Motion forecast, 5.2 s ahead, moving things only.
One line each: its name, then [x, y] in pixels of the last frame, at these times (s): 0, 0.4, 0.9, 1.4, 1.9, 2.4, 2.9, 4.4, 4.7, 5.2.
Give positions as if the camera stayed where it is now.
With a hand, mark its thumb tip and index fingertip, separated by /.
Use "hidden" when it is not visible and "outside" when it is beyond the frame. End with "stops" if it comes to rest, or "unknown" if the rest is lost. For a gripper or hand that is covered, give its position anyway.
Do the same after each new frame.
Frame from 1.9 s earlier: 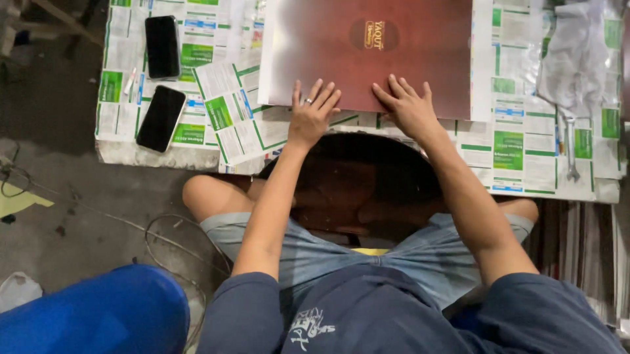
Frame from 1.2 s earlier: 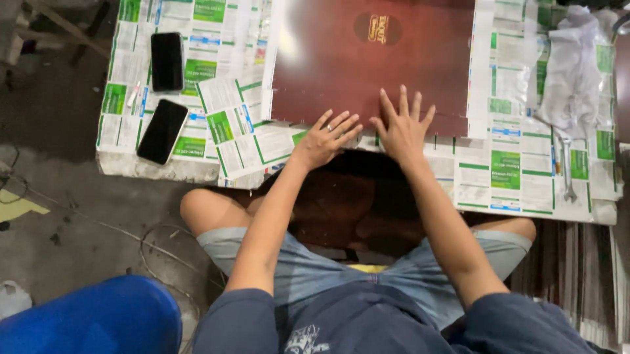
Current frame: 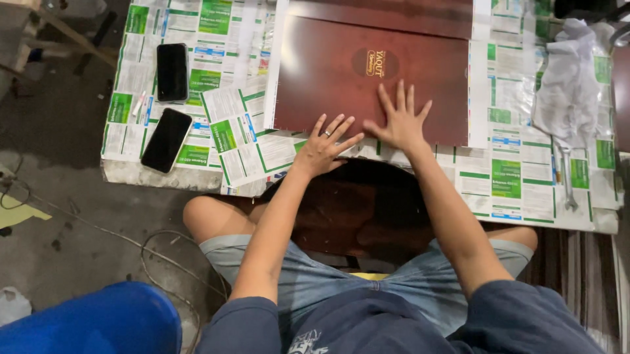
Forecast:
glossy maroon printed sheet: [374, 65] [384, 80] [394, 57] [392, 30] [395, 8] hidden hidden hidden hidden hidden
glossy maroon printed sheet: hidden hidden [371, 117] [371, 117] [371, 117] [388, 63] [385, 51] outside hidden hidden
glossy maroon printed sheet: hidden hidden hidden hidden hidden [377, 130] [377, 130] [394, 67] [402, 33] [387, 43]
left hand: [343, 163]/[363, 134] [344, 167]/[366, 140] [350, 164]/[358, 130] [347, 144]/[352, 125] [348, 138]/[353, 119] [358, 131]/[367, 115] [343, 143]/[357, 128] [358, 127]/[372, 114] [356, 141]/[363, 119] [346, 140]/[359, 126]
right hand: [366, 121]/[386, 84] [394, 138]/[384, 114] [378, 132]/[384, 107] [364, 110]/[380, 80] [366, 76]/[386, 45] [412, 116]/[392, 95] [369, 138]/[382, 109] [404, 130]/[389, 107] [422, 107]/[408, 82] [369, 134]/[386, 104]

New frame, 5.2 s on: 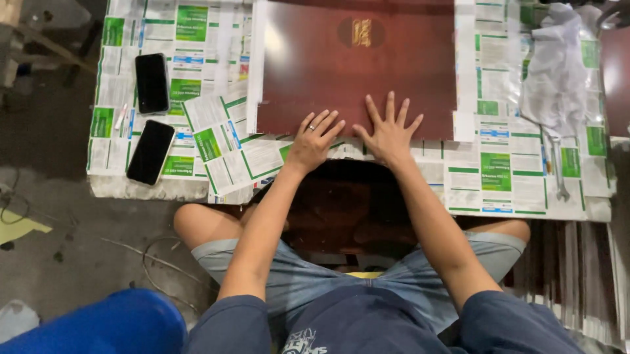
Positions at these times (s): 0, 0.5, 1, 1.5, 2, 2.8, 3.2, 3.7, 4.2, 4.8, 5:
glossy maroon printed sheet: [360, 34] [356, 19] [356, 7] hidden hidden hidden hidden hidden hidden hidden hidden
glossy maroon printed sheet: [354, 123] [354, 123] [353, 71] [363, 39] [362, 27] [361, 25] [357, 1] hidden hidden hidden hidden
glossy maroon printed sheet: hidden hidden hidden [361, 117] [361, 117] [361, 117] [361, 117] [359, 89] [355, 55] [361, 23] [360, 21]
left hand: [331, 137]/[342, 121] [330, 135]/[342, 120] [329, 128]/[342, 115] [335, 138]/[345, 122] [332, 141]/[343, 124] [328, 137]/[340, 121] [321, 133]/[335, 118] [331, 123]/[341, 112] [335, 140]/[343, 126] [331, 136]/[343, 124] [331, 135]/[344, 122]
right hand: [354, 128]/[369, 96] [352, 67]/[371, 38] [367, 141]/[362, 109] [386, 112]/[375, 92] [355, 116]/[371, 83] [356, 103]/[373, 70] [364, 65]/[383, 40] [383, 127]/[365, 111] [388, 123]/[374, 102] [355, 95]/[371, 64] [353, 72]/[370, 42]

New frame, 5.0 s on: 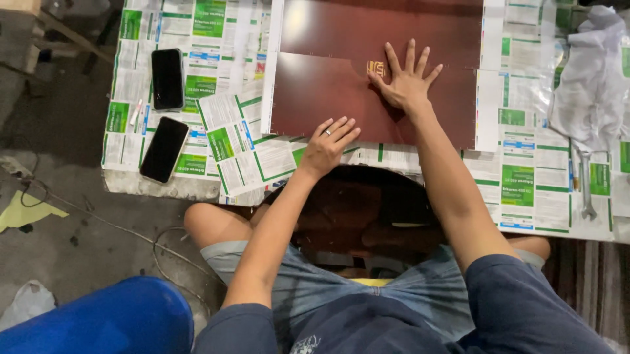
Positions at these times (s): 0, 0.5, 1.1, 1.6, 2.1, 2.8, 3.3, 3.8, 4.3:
glossy maroon printed sheet: [380, 25] [399, 1] hidden hidden hidden hidden hidden hidden hidden
glossy maroon printed sheet: [374, 84] [374, 67] [382, 48] [384, 39] [380, 17] hidden hidden hidden hidden
glossy maroon printed sheet: hidden hidden [370, 126] [370, 126] [370, 126] [384, 56] [388, 44] [381, 42] outside
left hand: [343, 141]/[357, 129] [347, 133]/[356, 122] [355, 146]/[361, 128] [358, 146]/[363, 130] [358, 141]/[363, 129] [353, 143]/[365, 128] [345, 144]/[360, 129] [349, 138]/[351, 117] [345, 132]/[348, 113]
right hand: [369, 76]/[389, 44] [366, 128]/[382, 90] [425, 109]/[408, 85] [372, 128]/[386, 95] [370, 70]/[388, 39] [410, 104]/[397, 83] [375, 138]/[387, 110] [371, 99]/[387, 67] [365, 73]/[385, 38]

